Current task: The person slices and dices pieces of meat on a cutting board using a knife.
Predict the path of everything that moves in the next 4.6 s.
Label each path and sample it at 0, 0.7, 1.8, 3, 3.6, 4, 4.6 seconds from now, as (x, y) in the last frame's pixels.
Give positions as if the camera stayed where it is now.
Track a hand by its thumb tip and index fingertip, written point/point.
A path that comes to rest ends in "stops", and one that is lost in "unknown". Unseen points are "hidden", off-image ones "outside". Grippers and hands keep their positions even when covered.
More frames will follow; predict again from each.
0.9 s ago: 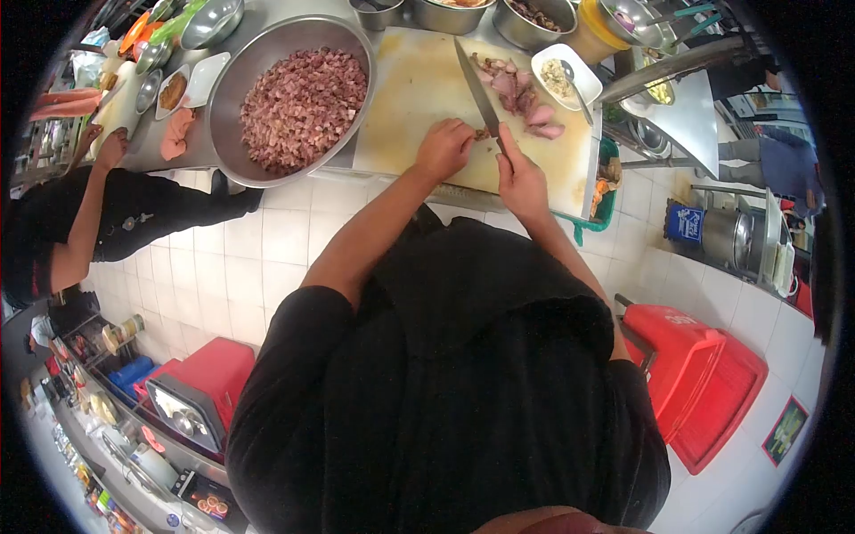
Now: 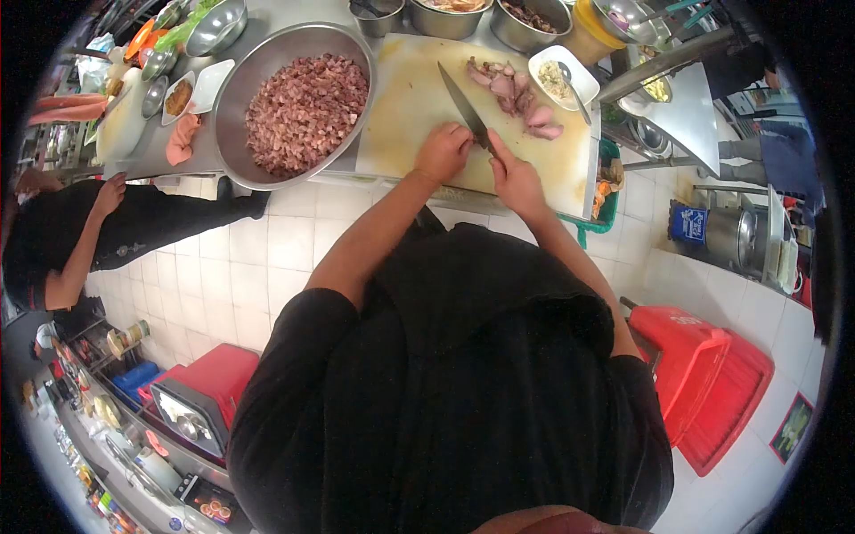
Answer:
large chef's knife: (468, 112) (463, 107) (467, 107) (471, 107) (544, 183) (505, 182) (450, 163)
left hand: (468, 143)/(468, 140) (467, 143)/(469, 138) (455, 147)/(456, 144) (451, 144)/(452, 134) (433, 113)/(427, 95) (485, 138)/(483, 119) (451, 113)/(461, 97)
right hand: (493, 161)/(491, 130) (488, 161)/(486, 128) (491, 157)/(487, 126) (495, 152)/(492, 122) (543, 233)/(555, 215) (504, 235)/(516, 215) (456, 201)/(468, 171)

